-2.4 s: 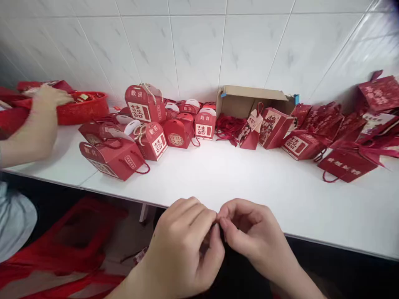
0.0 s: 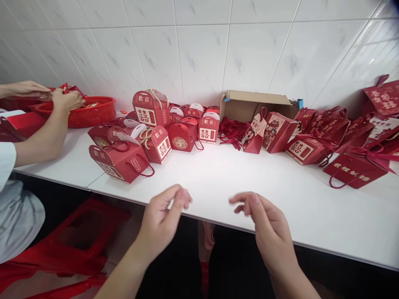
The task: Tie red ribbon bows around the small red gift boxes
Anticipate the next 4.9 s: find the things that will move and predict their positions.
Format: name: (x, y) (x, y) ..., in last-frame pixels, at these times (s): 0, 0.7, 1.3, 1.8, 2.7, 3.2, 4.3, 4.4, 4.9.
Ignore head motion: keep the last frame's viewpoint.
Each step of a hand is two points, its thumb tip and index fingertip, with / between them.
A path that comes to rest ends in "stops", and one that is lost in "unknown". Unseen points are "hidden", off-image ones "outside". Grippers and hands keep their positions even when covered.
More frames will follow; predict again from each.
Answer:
small red gift box with rope handles: (123, 162) (140, 175) (216, 160) (215, 156) (210, 167) (212, 157) (209, 149) stops
red satin ribbon: hidden hidden hidden (228, 137) (288, 107) (248, 103) (211, 120) stops
left hand: (184, 194)/(190, 204) (143, 177)/(115, 155) (221, 175)/(202, 140) (218, 164)/(213, 151) (195, 167)/(191, 166) (219, 169)/(207, 149) (209, 131)/(217, 140) (210, 131)/(215, 137) (212, 131)/(212, 146)
right hand: (248, 199)/(235, 203) (243, 191)/(238, 185) (231, 143)/(228, 137) (229, 128)/(228, 134) (307, 57)/(298, 44) (254, 89)/(252, 104) (212, 105)/(209, 104) (214, 103)/(213, 102) (205, 107)/(204, 118)

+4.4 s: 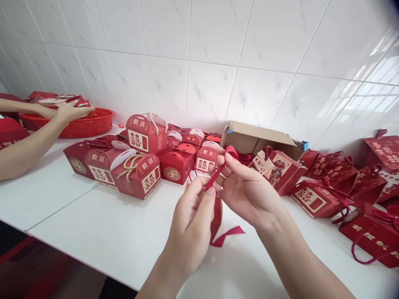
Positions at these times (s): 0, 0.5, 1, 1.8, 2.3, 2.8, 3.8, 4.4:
small red gift box with rope handles: (213, 219) (213, 219) (213, 219) (213, 219) (213, 219) (210, 204) (206, 208) (206, 207)
red satin ribbon: (218, 173) (220, 172) (232, 178) (252, 193) (267, 187) (266, 246) (265, 252) (265, 253)
left hand: (215, 186)/(220, 193) (218, 187)/(216, 208) (235, 200)/(238, 224) (257, 231)/(239, 263) (242, 236)/(254, 243) (214, 201)/(223, 189) (215, 193)/(223, 193) (216, 194)/(223, 194)
right hand: (225, 152)/(224, 150) (213, 161)/(210, 172) (235, 145)/(234, 151) (250, 137)/(244, 140) (280, 123)/(283, 141) (236, 178)/(242, 190) (225, 193)/(228, 205) (224, 196)/(230, 206)

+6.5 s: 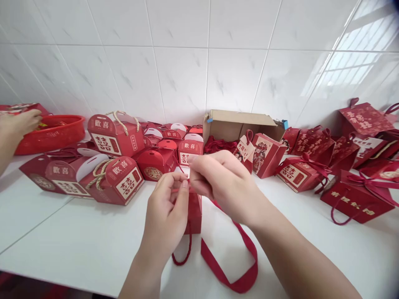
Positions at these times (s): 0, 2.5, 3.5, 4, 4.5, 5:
red satin ribbon: hidden (158, 252) (189, 207) (172, 232) (174, 229) (170, 231)

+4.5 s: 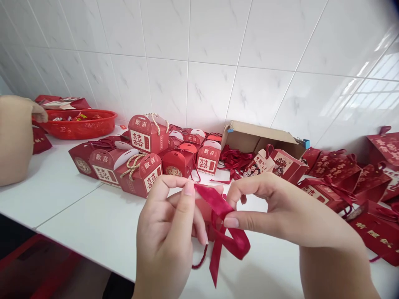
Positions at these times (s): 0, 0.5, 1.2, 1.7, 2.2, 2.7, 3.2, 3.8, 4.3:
left hand: (192, 185)/(192, 194) (193, 188)/(192, 197) (191, 184)/(191, 194) (194, 186)/(192, 192) (188, 180)/(185, 185) (182, 177)/(179, 183) (182, 185)/(181, 193) (182, 190)/(185, 196) (178, 185)/(181, 185)
right hand: (225, 225)/(232, 220) (225, 229)/(233, 230) (222, 217)/(223, 221) (203, 207)/(218, 225) (206, 218)/(218, 217) (217, 225)/(225, 207) (225, 227)/(232, 208) (224, 230)/(216, 223) (226, 229)/(222, 223)

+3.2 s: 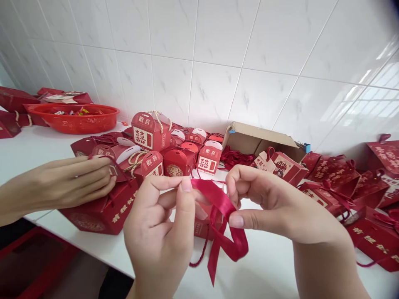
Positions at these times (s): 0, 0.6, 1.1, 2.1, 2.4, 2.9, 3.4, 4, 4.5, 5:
red satin ribbon: (224, 218) (224, 217) (224, 219) (247, 209) (230, 211) (231, 218) (231, 221) (231, 222) (231, 221) (228, 225)
left hand: (187, 181)/(186, 190) (188, 186)/(191, 191) (184, 181)/(187, 181) (191, 182)/(185, 178) (191, 182)/(187, 178) (194, 184)/(189, 178) (191, 186)/(188, 178) (191, 185)/(189, 178) (190, 186)/(189, 179) (194, 183)/(193, 184)
right hand: (229, 224)/(236, 206) (228, 226)/(220, 220) (229, 226)/(225, 220) (252, 146)/(247, 159) (212, 175)/(217, 188) (209, 178)/(221, 191) (210, 188)/(214, 197) (211, 184)/(212, 196) (211, 180)/(221, 196) (204, 186)/(213, 201)

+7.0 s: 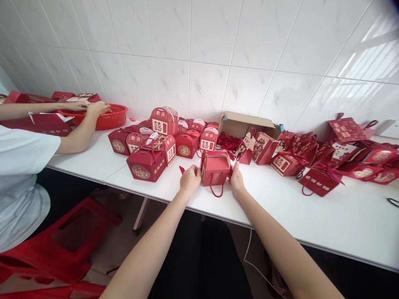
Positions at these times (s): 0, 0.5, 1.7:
left hand: (202, 169)/(200, 171) (199, 167)/(196, 166) (196, 168)/(190, 165)
right hand: (233, 164)/(222, 171) (230, 167)/(232, 166) (233, 168)/(235, 166)

